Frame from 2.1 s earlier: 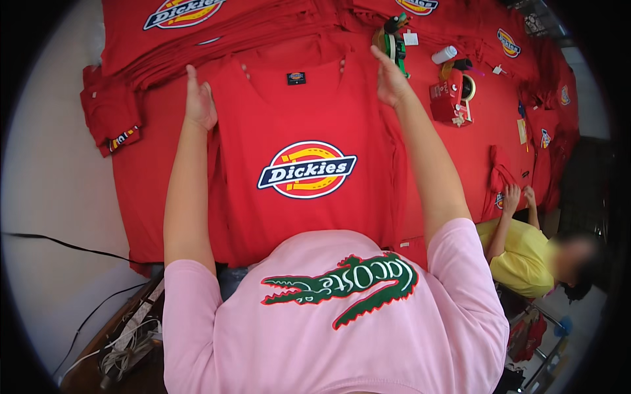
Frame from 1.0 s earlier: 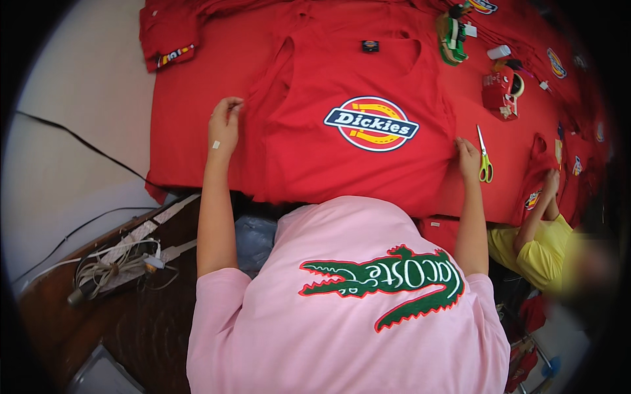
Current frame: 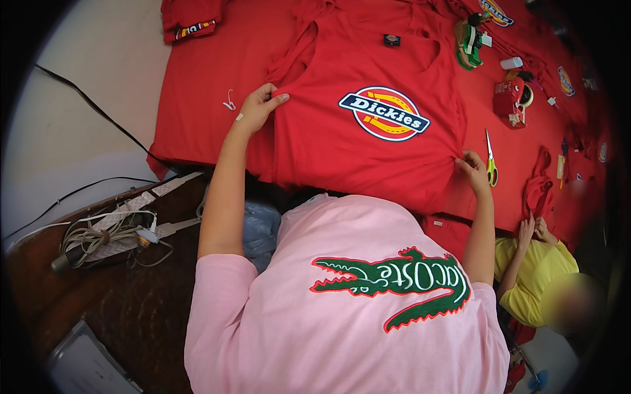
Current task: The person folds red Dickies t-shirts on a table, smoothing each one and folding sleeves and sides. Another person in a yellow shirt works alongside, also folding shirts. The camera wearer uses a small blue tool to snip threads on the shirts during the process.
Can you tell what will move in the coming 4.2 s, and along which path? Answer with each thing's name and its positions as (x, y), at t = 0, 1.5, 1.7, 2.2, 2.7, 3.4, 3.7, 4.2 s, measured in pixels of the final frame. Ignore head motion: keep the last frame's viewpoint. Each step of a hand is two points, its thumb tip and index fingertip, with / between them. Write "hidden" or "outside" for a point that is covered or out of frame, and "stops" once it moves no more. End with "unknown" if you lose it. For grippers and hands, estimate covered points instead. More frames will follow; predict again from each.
red Dickies tank top with large logo: (369, 153) (493, 31) (478, 39) (430, 24) (368, 81) (380, 84) (384, 85) (379, 114)
left hand: (286, 96)/(282, 99) outside outside unknown

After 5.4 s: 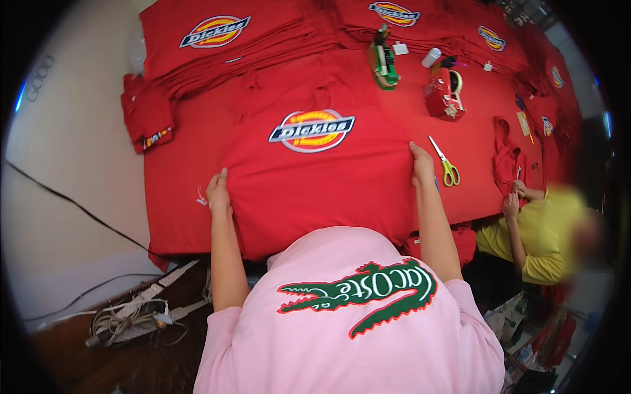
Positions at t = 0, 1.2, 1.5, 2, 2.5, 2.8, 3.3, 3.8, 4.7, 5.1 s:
red Dickies tank top with large logo: (317, 177) (398, 89) outside (321, 3) (325, 2) outside (370, 15) outside (392, 27) (392, 27)
red tank top with black neck label: (386, 115) (386, 115) (386, 115) (386, 115) (386, 115) (386, 115) (386, 115) (386, 115) (326, 176) (329, 201)
left hand: (224, 168)/(229, 171) (225, 21)/(228, 31) outside outside outside unknown
right hand: (410, 142)/(404, 142) (522, 59)/(518, 57) unknown

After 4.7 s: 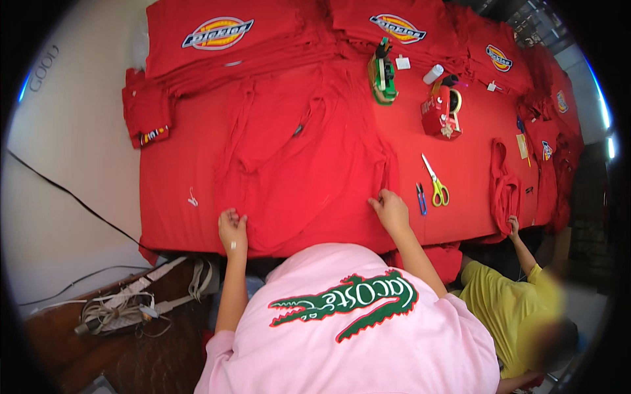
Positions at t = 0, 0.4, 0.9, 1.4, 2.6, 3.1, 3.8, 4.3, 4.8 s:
red tank top with black neck label: (311, 192) (311, 216) (308, 242) (288, 223) outside outside outside (307, 249) (309, 213)
left hand: (245, 217)/(234, 211) (247, 239)/(249, 232) (293, 242)/(298, 221) (263, 154)/(262, 135) (338, 307)/(356, 298) (277, 316)/(252, 314) (200, 389)/(191, 382) (215, 127)/(221, 122) (239, 211)/(237, 211)
right hand: (371, 201)/(382, 202) (392, 231)/(386, 237) (350, 216)/(347, 200) (348, 155)/(346, 141) (386, 296)/(386, 294) (441, 325)/(454, 323) (457, 359)/(468, 342) (414, 130)/(414, 117) (379, 203)/(385, 203)

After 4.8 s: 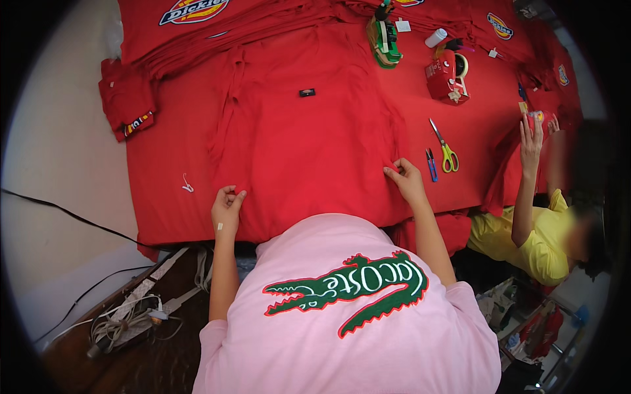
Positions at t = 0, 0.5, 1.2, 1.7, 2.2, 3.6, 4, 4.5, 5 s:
red tank top with black neck label: (320, 187) (319, 191) (325, 178) (318, 177) (318, 173) (316, 187) (317, 193) (316, 188) (317, 185)
small blue thread snips: (432, 164) (433, 163) (434, 161) (334, 92) (326, 102) (426, 158) stops
left hand: (239, 192)/(237, 191) (226, 183)/(224, 187) (317, 102)/(316, 99) (310, 93)/(308, 92) (313, 94)/(310, 94) (232, 199)/(223, 194) (224, 201)/(228, 200) (280, 210)/(277, 203) (298, 220)/(295, 206)
right hand: (387, 170)/(393, 170) (413, 157)/(419, 154) (436, 157)/(434, 157) (328, 97)/(330, 97) (321, 105)/(329, 108) (405, 158)/(411, 153) (405, 160)/(408, 159) (354, 188)/(349, 179) (345, 197)/(341, 186)

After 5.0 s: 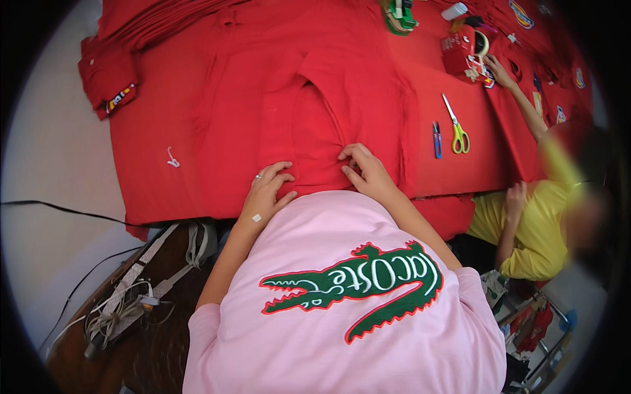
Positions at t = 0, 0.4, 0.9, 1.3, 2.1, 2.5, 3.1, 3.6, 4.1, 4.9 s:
red tank top with black neck label: (315, 158) (315, 157) (320, 161) (321, 164) (308, 154) (335, 157) (329, 165) (320, 171) (318, 170) (305, 158)
small blue thread snips: (437, 140) (437, 140) (437, 140) (437, 140) (437, 140) (437, 140) (437, 140) (432, 141) (394, 176) (449, 164)
left hand: (294, 195)/(290, 180) (293, 188)/(288, 177) (199, 173)/(207, 172) (216, 182)/(222, 179) (217, 179)/(213, 176) (281, 162)/(275, 146) (397, 170)/(399, 152) (366, 177)/(361, 179) (377, 178)/(370, 180) (228, 204)/(221, 205)
right hand: (346, 172)/(343, 161) (352, 175)/(341, 163) (423, 136)/(421, 128) (423, 162)/(421, 153) (460, 199)/(454, 201) (417, 148)/(414, 149) (403, 202)/(403, 191) (432, 147)/(433, 143) (389, 180)/(397, 171) (394, 176)/(407, 156)

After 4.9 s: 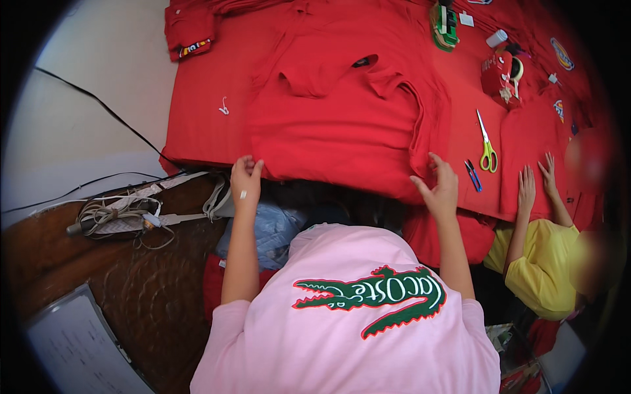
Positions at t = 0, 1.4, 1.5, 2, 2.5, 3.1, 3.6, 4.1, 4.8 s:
red tank top with black neck label: (340, 138) (351, 88) (351, 88) (363, 88) (371, 83) (364, 78) (366, 79) (376, 80) (375, 87)
left hand: (260, 161)/(253, 161) (315, 140)/(303, 109) (294, 140)/(277, 111) (258, 120)/(261, 111) (264, 92)/(264, 88) (316, 129)/(304, 97) (305, 123)/(289, 92) (357, 153)/(366, 127) (360, 157)/(366, 124)
right hand: (419, 175)/(434, 158) (406, 165)/(414, 139) (424, 173)/(432, 149) (450, 167)/(450, 157) (466, 129)/(469, 126) (408, 141)/(427, 119) (423, 120)/(430, 111) (392, 151)/(400, 150) (377, 149)/(382, 142)

